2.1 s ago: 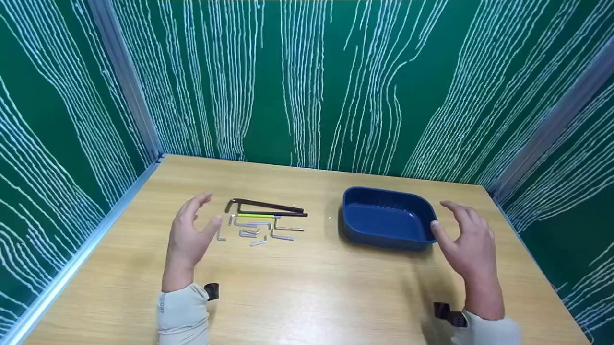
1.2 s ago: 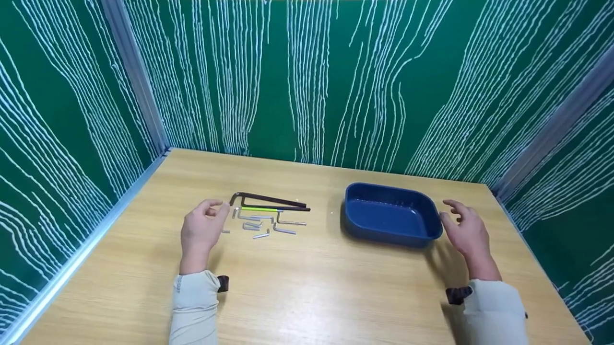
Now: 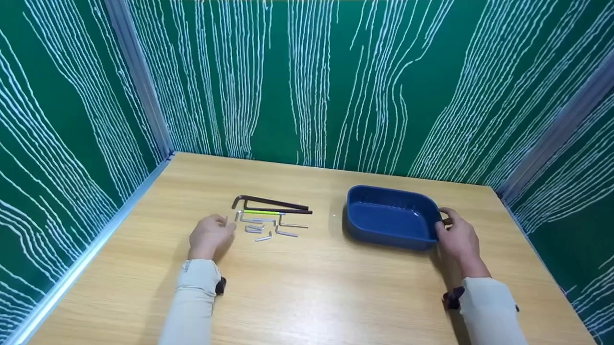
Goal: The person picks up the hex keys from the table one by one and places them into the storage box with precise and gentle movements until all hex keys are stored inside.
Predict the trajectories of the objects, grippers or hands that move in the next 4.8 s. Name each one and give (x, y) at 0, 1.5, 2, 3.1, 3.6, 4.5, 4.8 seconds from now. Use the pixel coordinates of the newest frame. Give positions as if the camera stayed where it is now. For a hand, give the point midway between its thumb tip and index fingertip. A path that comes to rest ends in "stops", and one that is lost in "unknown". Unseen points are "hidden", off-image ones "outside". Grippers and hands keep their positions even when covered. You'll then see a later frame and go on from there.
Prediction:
small silver hex key: (226, 221) (227, 224) (227, 221) (275, 204) (309, 201) (346, 209) (353, 213)
left hand: (243, 222) (235, 231) (238, 228) (282, 208) (314, 203) (350, 210) (358, 213)

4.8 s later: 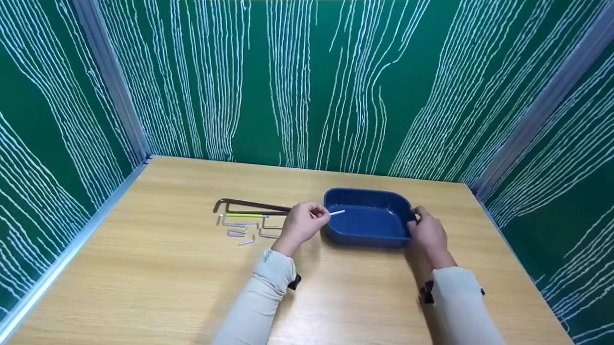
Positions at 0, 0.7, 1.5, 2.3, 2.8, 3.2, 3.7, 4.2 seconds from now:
small silver hex key: (336, 213) (347, 218) (345, 222) (340, 223) (343, 229) (344, 233) stops
left hand: (340, 213) (353, 217) (357, 221) (358, 223) (358, 224) (358, 224) (359, 223) (356, 218)

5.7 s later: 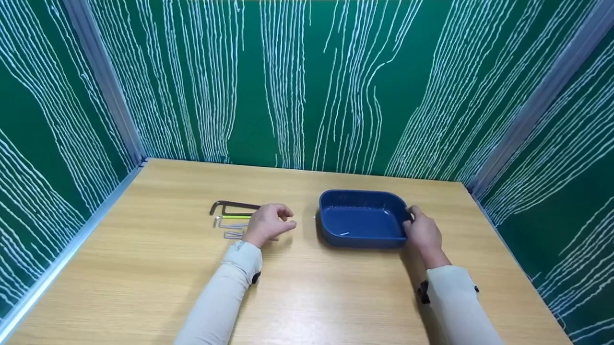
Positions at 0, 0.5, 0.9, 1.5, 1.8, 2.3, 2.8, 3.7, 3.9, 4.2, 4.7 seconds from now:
thin dark metal hex key: (277, 228) (277, 228) (277, 228) (283, 229) (282, 228) (282, 227) (283, 224) (292, 214) (301, 209) (308, 199) (321, 196)
left hand: (307, 218) (297, 224) (294, 225) (291, 228) (290, 228) (290, 227) (290, 226) (303, 213) (312, 209) (320, 200) (335, 197)

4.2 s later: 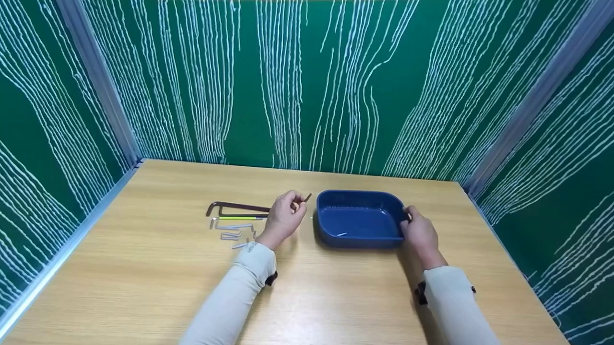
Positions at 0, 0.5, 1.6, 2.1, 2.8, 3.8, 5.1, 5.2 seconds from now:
thin dark metal hex key: (304, 200) (316, 197) (336, 216) (334, 222) (335, 225) (340, 229) stops
left hand: (317, 201) (332, 197) (355, 216) (350, 223) stops

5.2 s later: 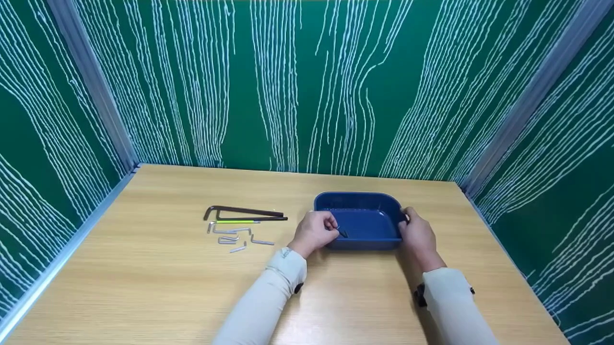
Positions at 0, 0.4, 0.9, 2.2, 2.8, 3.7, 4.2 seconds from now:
left hand: (348, 228) (349, 228) (350, 225) (312, 208) (284, 200) (264, 204) (263, 205)

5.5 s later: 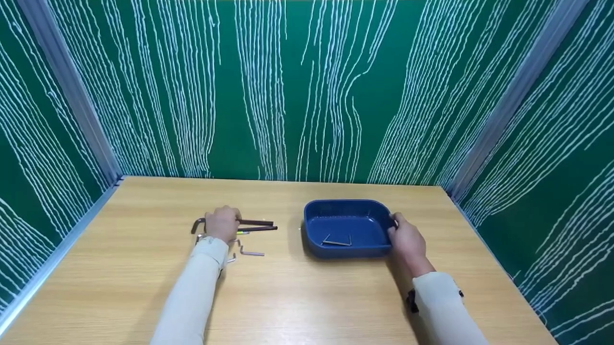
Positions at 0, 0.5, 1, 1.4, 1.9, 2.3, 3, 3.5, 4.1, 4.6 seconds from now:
large dark hex key: (243, 221) (244, 217) (245, 212) (246, 208) (249, 205) (259, 203) (299, 202) (322, 206) (342, 213) (349, 221)

